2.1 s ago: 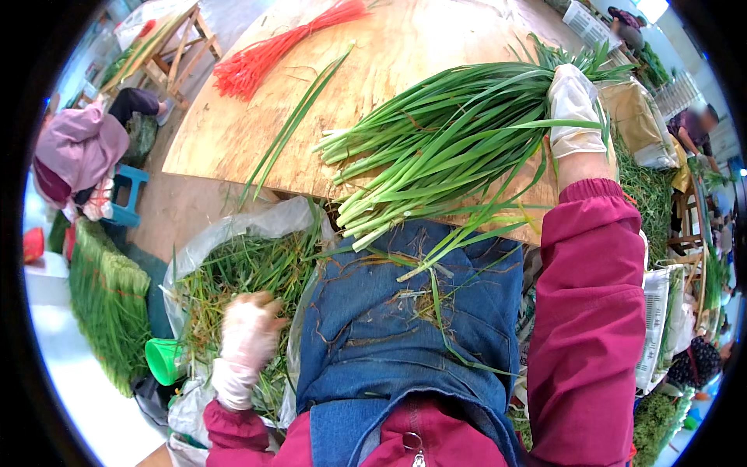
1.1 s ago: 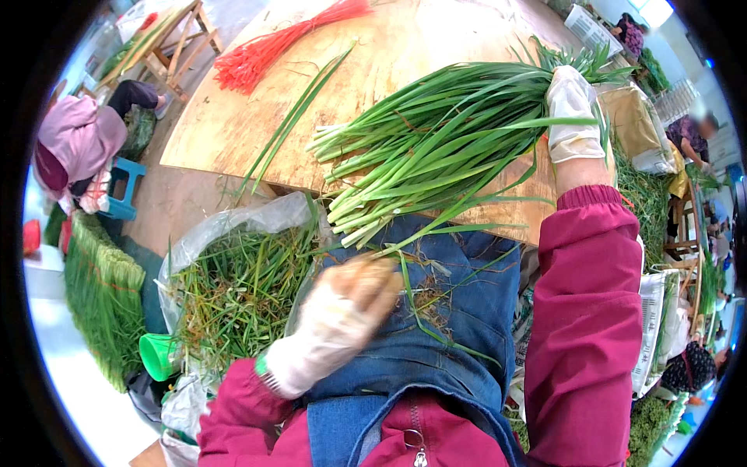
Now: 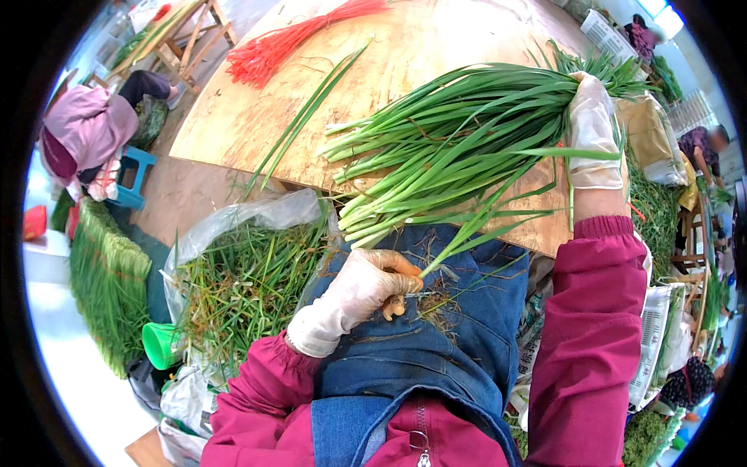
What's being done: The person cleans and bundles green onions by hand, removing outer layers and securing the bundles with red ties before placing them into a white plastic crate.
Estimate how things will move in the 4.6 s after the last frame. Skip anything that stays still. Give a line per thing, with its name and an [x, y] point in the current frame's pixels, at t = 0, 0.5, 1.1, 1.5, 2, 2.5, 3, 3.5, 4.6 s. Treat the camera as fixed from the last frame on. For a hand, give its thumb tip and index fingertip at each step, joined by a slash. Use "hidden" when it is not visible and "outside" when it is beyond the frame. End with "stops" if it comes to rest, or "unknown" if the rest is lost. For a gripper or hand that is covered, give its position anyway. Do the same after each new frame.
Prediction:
bunch of green onions: [469, 134] [468, 131] [465, 143] [466, 134] [466, 127] [470, 139] [465, 139] [476, 143] [459, 171]
left hand: [417, 284]/[416, 280] [263, 297]/[263, 292] [266, 304]/[274, 291] [377, 263]/[398, 235] [404, 233]/[428, 205] [312, 301]/[329, 288] [364, 251]/[362, 235] [397, 230]/[370, 205] [336, 288]/[339, 284]
right hand: [570, 73]/[560, 76] [564, 69]/[565, 73] [568, 78]/[566, 83] [563, 88]/[563, 88] [569, 88]/[567, 85] [575, 82]/[571, 74] [580, 78]/[572, 65] [592, 94]/[588, 76] [561, 80]/[550, 72]

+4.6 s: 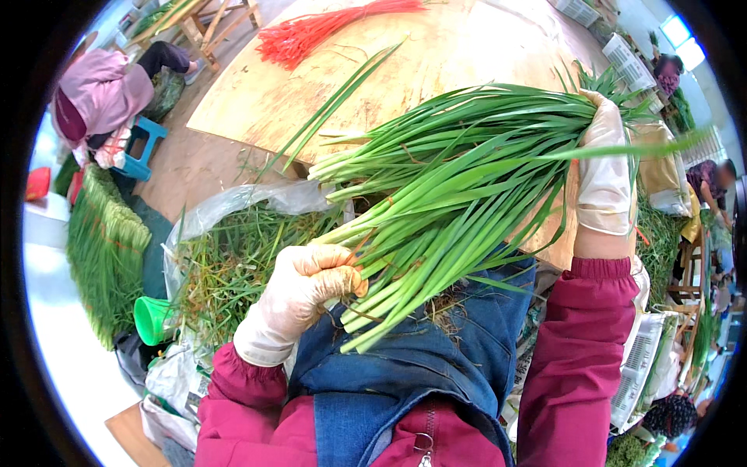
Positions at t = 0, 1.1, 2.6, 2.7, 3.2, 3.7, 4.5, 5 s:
bunch of green onions: [479, 177] [503, 172] [498, 168] [505, 168] [506, 169] [500, 158] [504, 171] [505, 172]
left hand: [358, 279]/[358, 276] [432, 243]/[418, 221] [233, 282]/[228, 269] [314, 254]/[311, 240] [412, 197]/[396, 197] [466, 211]/[465, 216] [403, 209]/[403, 194] [407, 220]/[415, 207]
right hand: [587, 103]/[578, 93] [614, 129]/[604, 117] [615, 125]/[606, 114] [623, 128]/[613, 115] [622, 131]/[612, 115] [624, 120]/[609, 108] [613, 126]/[605, 112] [615, 126]/[608, 114]

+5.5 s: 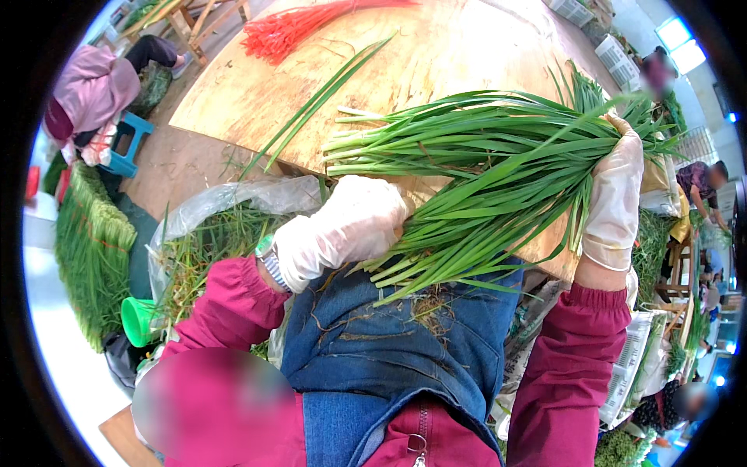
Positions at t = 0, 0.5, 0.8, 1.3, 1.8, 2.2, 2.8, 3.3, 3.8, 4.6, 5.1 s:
bunch of green onions: [497, 173] [494, 176] [492, 178] [495, 178] [493, 179] [491, 176] [492, 177] [487, 174] [494, 182] [482, 182] [491, 180]
left hand: [392, 221]/[392, 214] [178, 194]/[180, 197] [347, 277]/[353, 265] [417, 263]/[411, 261] [236, 269]/[234, 265] [424, 260]/[431, 242] [346, 202]/[342, 201] [440, 319]/[403, 313] [426, 345]/[400, 366] [345, 267]/[341, 267] [327, 227]/[326, 219]
right hand: [615, 125]/[602, 114] [620, 138]/[611, 122] [605, 149]/[603, 129] [609, 149]/[605, 128] [610, 140]/[603, 125] [611, 143]/[603, 127] [618, 136]/[603, 122] [608, 126]/[598, 126] [614, 132]/[607, 134] [602, 146]/[598, 130] [611, 130]/[606, 131]

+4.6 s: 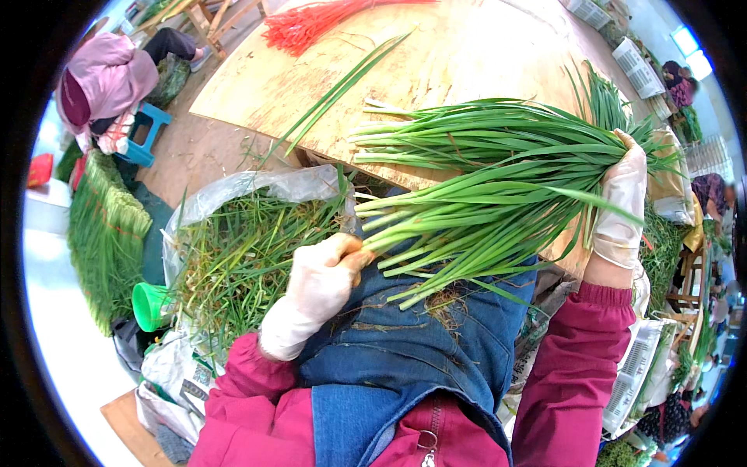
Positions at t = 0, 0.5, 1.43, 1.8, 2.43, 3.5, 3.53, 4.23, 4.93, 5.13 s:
bunch of green onions: [504, 181] [513, 179] [520, 181] [512, 179] [517, 178] [521, 189] [511, 186] [516, 186] [511, 188] [507, 185]
left hand: [367, 254]/[363, 254] [352, 214]/[350, 206] [211, 236]/[216, 238] [332, 252]/[331, 228] [502, 212]/[497, 214] [332, 172]/[352, 201] [197, 227]/[232, 240] [477, 209]/[475, 202] [381, 252]/[378, 232] [424, 222]/[420, 209]
right hand: [622, 151]/[619, 135] [631, 135]/[626, 136] [649, 138]/[638, 132] [644, 141]/[633, 136] [638, 144]/[634, 147] [640, 153]/[634, 157] [638, 151]/[631, 154] [637, 151]/[633, 154] [634, 149]/[629, 152] [631, 147]/[627, 151]

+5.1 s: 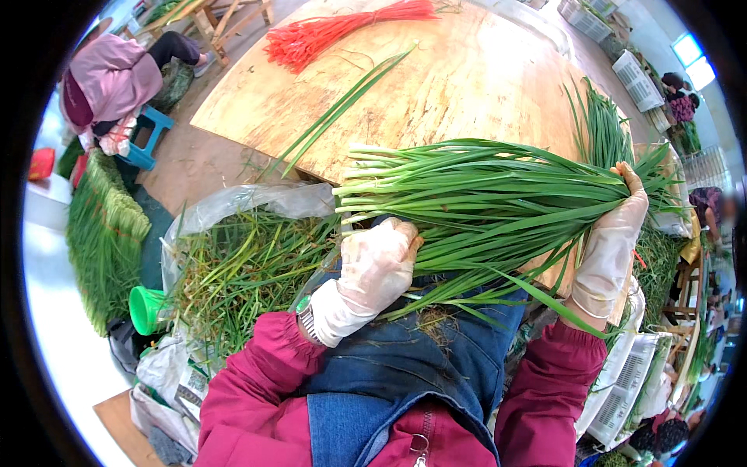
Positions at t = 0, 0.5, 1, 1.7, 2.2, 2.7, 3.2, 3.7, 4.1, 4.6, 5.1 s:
bunch of green onions: [500, 204] [495, 206] [500, 208] [504, 208] [475, 196] [485, 202] [485, 205] [485, 206] [487, 205] [492, 209] [492, 220]
left hand: [415, 244]/[410, 231] [296, 262]/[299, 263] [263, 292]/[267, 282] [436, 233]/[427, 228] [330, 233]/[332, 231] [305, 282]/[304, 272] [398, 250]/[401, 223] [242, 311]/[243, 308] [378, 265]/[379, 248] [422, 253]/[418, 248] [298, 243]/[292, 235]
right hand: [625, 165]/[620, 170] [624, 165]/[619, 169] [622, 168]/[618, 174] [639, 172]/[636, 177] [613, 136]/[607, 140] [607, 145]/[603, 150] [611, 152]/[606, 153] [604, 158]/[600, 159] [614, 154]/[610, 155] [626, 153]/[621, 158] [633, 168]/[624, 164]

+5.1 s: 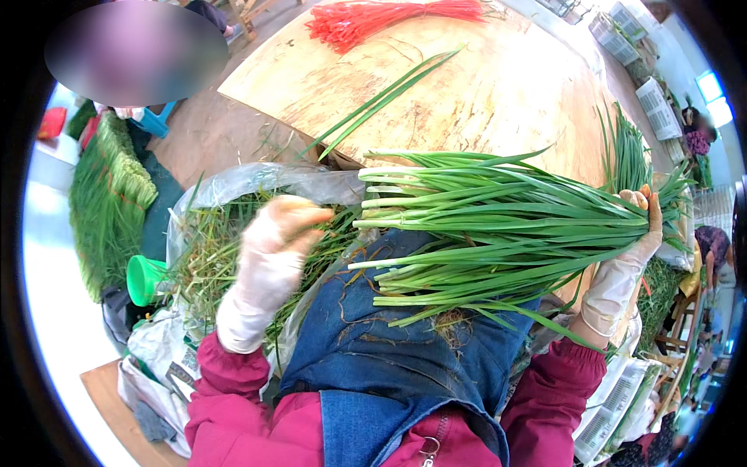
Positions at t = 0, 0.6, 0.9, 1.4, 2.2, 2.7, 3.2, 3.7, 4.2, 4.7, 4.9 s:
bunch of green onions: [516, 229] [524, 234] [520, 236] [524, 247] [527, 250] [529, 250] [531, 259] [535, 298] [542, 327] [532, 332] [531, 331]
left hand: [326, 231]/[321, 223] [323, 208]/[316, 212] [373, 210]/[376, 210] [339, 255]/[339, 230] [416, 253]/[416, 238] [421, 247]/[416, 237] [258, 274]/[257, 260] [389, 254]/[394, 253] [360, 274]/[373, 259] [399, 294]/[406, 282] [381, 284]/[383, 277]
right hand: [654, 198]/[647, 193] [662, 208]/[656, 201] [663, 208]/[657, 202] [665, 214]/[657, 206] [665, 219]/[658, 215] [665, 220]/[658, 215] [673, 235]/[667, 228] [682, 285]/[679, 277] [687, 332]/[686, 321] [690, 344]/[690, 337] [695, 337]/[691, 343]

